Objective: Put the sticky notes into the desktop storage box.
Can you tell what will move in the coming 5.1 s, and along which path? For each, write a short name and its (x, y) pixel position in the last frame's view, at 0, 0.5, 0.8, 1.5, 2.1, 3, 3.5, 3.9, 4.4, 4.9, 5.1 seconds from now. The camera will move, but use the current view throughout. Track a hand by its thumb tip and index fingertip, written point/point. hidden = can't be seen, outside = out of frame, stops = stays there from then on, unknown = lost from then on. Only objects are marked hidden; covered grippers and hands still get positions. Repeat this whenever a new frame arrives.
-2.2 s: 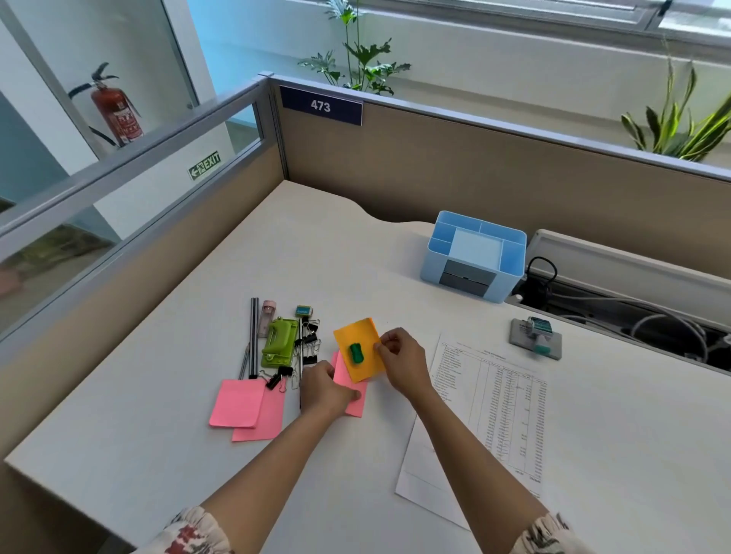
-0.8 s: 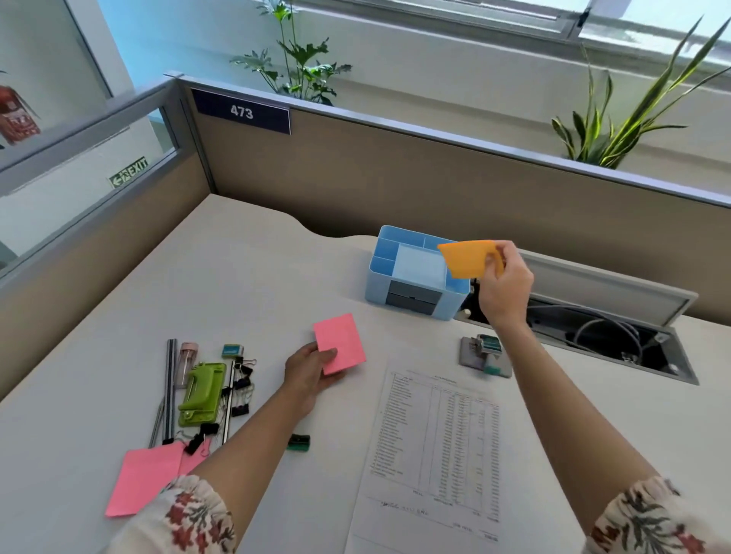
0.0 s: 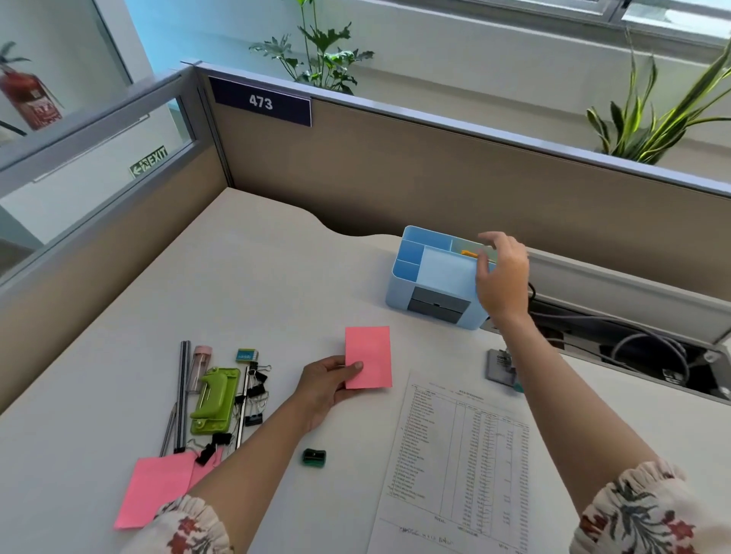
pink rectangular sticky note pad: (368, 356) (370, 358) (415, 262) (479, 251) stops
pink and yellow sticky note pad: (204, 468) (204, 468) (204, 468) (204, 468) (204, 468) (204, 468) (204, 468) (220, 481) (216, 478) (220, 452) (266, 450)
pink square sticky note pad: (154, 489) (154, 489) (154, 489) (154, 489) (154, 489) (154, 489) (164, 480) (185, 483) (182, 484) (177, 460) (227, 446)
left hand: (361, 366)/(361, 361) (364, 368)/(364, 363) (366, 373)/(363, 363) (365, 370)/(359, 361) (363, 381)/(356, 366) (191, 448)/(183, 425) (182, 484)/(130, 500) (179, 501)/(161, 512) (169, 504)/(152, 509) (175, 474)/(158, 481) (227, 456)/(211, 452)
right hand: (484, 252)/(480, 240) (378, 339)/(372, 331) (448, 259)/(435, 256) (510, 255)/(492, 245) (477, 290)/(463, 273) (302, 424)/(282, 416) (231, 499)/(231, 476) (223, 522)/(221, 506) (221, 517)/(224, 519) (255, 450)/(258, 460) (284, 422)/(286, 423)

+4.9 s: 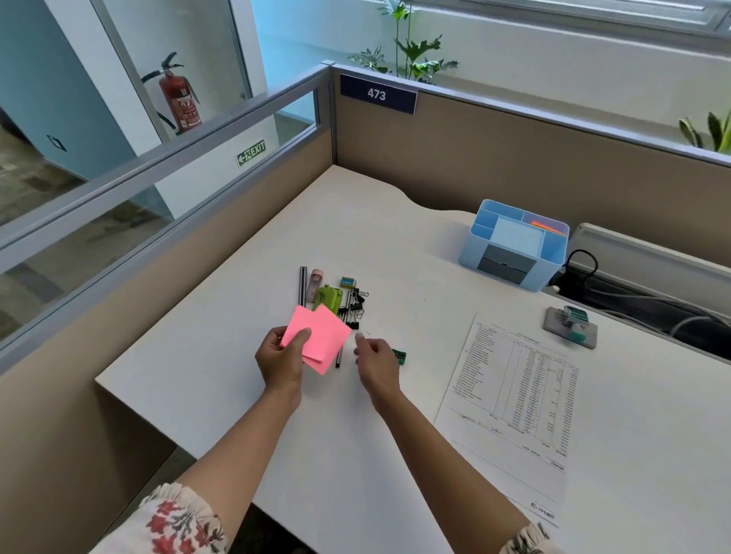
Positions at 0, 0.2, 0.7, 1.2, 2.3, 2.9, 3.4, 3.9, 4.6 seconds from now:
pink and yellow sticky note pad: (328, 340) (360, 346) (418, 330) (502, 284) (544, 218) hidden hidden hidden hidden
pink square sticky note pad: (306, 331) (339, 329) (402, 313) (436, 296) (442, 306) (446, 303) (530, 220) (545, 217) hidden
left hand: (310, 333)/(302, 332) (344, 328)/(335, 322) (408, 309)/(402, 308) (437, 287)/(435, 288) (441, 300)/(441, 295) (444, 300)/(445, 297) (447, 302)/(444, 297) (448, 302)/(444, 297) (446, 307)/(443, 302)
right hand: (359, 334)/(357, 347) (384, 314)/(382, 320) (437, 319)/(433, 319) (533, 283)/(526, 275) (577, 221)/(564, 214) (456, 285)/(452, 275) (552, 219)/(543, 214) (568, 217)/(558, 212) (535, 241)/(529, 230)

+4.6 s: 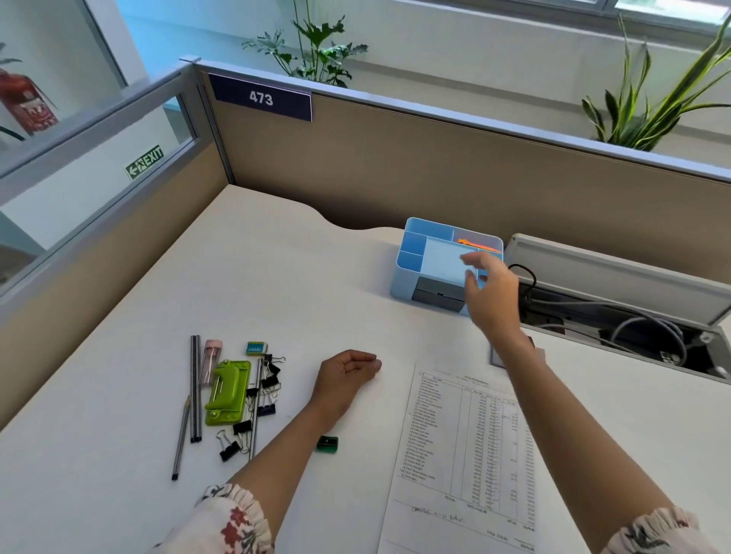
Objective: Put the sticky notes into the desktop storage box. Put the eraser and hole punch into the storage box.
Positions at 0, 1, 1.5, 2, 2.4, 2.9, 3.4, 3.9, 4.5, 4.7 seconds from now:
green pencil sharpener: (328, 443) (328, 443) (335, 441) (375, 367) (433, 292) (442, 224) hidden hidden hidden hidden
teal and yellow eraser: (256, 348) (256, 348) (256, 347) (291, 328) (363, 340) (371, 347) (372, 347) (397, 298) (429, 240) (440, 219)
left hand: (380, 367)/(376, 359) (244, 338)/(237, 325) (269, 348)/(242, 348) (305, 329)/(288, 327) (370, 347)/(364, 339) (373, 355)/(372, 342) (374, 356)/(374, 342) (374, 357)/(372, 342) stops
right hand: (471, 272)/(462, 260) (303, 481)/(315, 432) (328, 451)/(321, 434) (373, 373)/(375, 359) (427, 302)/(432, 287) (445, 229)/(441, 219) (453, 234)/(445, 219) (363, 334)/(373, 324) (427, 243)/(429, 233) (451, 227)/(441, 214)

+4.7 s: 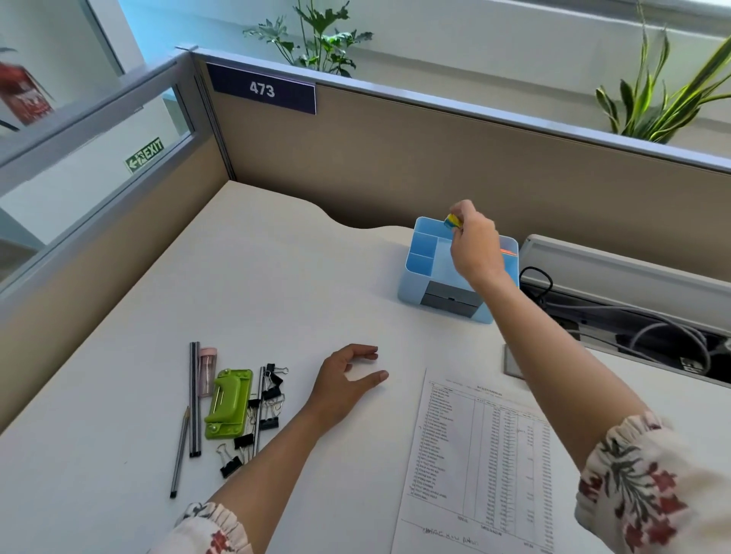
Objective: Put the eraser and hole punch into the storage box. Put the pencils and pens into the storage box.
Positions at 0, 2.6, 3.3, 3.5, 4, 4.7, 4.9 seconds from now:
lime green hole punch: (228, 403) (357, 333) (526, 263) (518, 266) (504, 285) stops
left hand: (387, 374)/(377, 350) (388, 432)/(380, 377) (388, 435)/(383, 379) (387, 435)/(382, 380) (387, 435)/(383, 380) (351, 418)/(358, 398) (267, 408)/(276, 397)
right hand: (465, 229)/(455, 216) (372, 323)/(369, 329) (510, 266)/(543, 248) (497, 271)/(527, 262) (506, 281)/(511, 284) (407, 350)/(408, 343) (340, 379)/(338, 373)

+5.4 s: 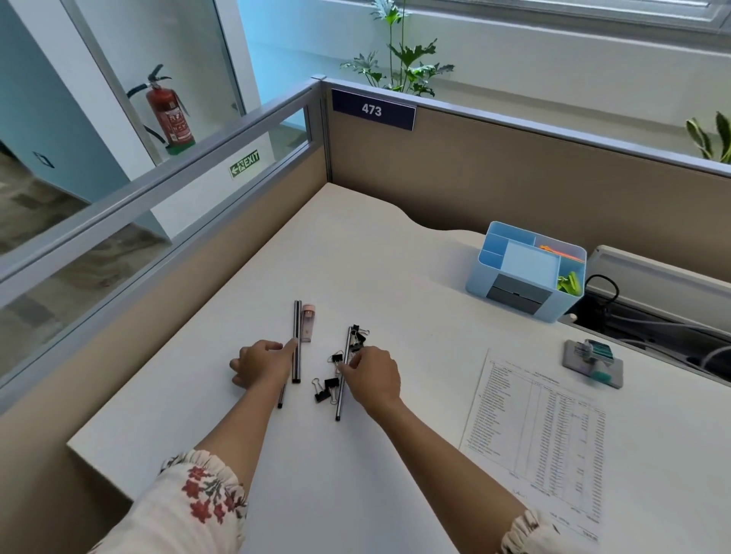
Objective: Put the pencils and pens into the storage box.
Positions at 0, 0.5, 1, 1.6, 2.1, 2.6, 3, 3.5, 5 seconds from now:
black and silver pencil: (344, 372) (346, 374) (346, 348) (343, 352) (371, 385) (507, 287) (540, 232) (498, 252) (479, 248)
black and silver pencil: (295, 340) (296, 331) (300, 320) (303, 322) (305, 300) (409, 293) (423, 292) (423, 292) (485, 248)
black and silver pencil: (299, 340) (301, 332) (303, 320) (312, 323) (305, 294) (410, 296) (428, 303) stops
left hand: (293, 340)/(283, 350) (300, 353)/(293, 358) (299, 353)/(293, 355) (296, 353)/(286, 343) (313, 327)/(310, 333) (406, 318)/(418, 333) (423, 324)/(423, 338) (421, 323)/(421, 337) (424, 327)/(426, 342)
right hand: (343, 364)/(352, 374) (355, 376)/(362, 373) (363, 382)/(353, 381) (372, 379)/(360, 368) (370, 378)/(376, 382) (503, 288)/(496, 290) (538, 232)/(533, 234) (495, 255)/(499, 246) (482, 258)/(500, 245)

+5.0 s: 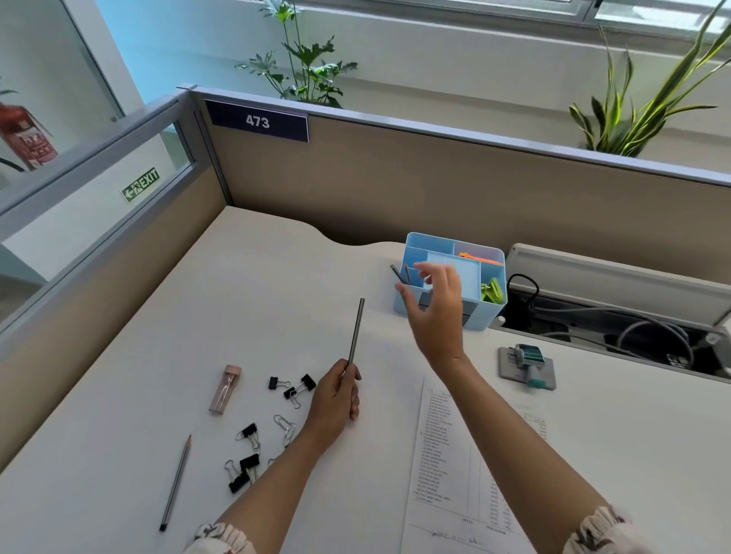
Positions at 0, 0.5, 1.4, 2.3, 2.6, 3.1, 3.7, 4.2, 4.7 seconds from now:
black and silver pencil: (355, 337) (368, 340) (431, 270) (399, 271) stops
short sharpened pencil: (176, 482) (176, 482) (176, 482) (176, 482) (176, 482) (180, 453) (336, 391) (411, 316) (401, 272)
left hand: (351, 369)/(356, 385) (359, 371)/(367, 383) (372, 383)/(371, 386) (353, 410)/(354, 413) (256, 401)/(249, 400) (180, 472)/(170, 475) (328, 400)/(326, 397) (359, 419)/(342, 382) (366, 439)/(351, 391)
right hand: (400, 285)/(415, 268) (373, 322)/(384, 308) (445, 261)/(447, 249) (410, 341)/(407, 331) (392, 360)/(388, 349) (375, 375)/(369, 365) (342, 386)/(342, 381) (418, 304)/(422, 303) (426, 266)/(430, 258)

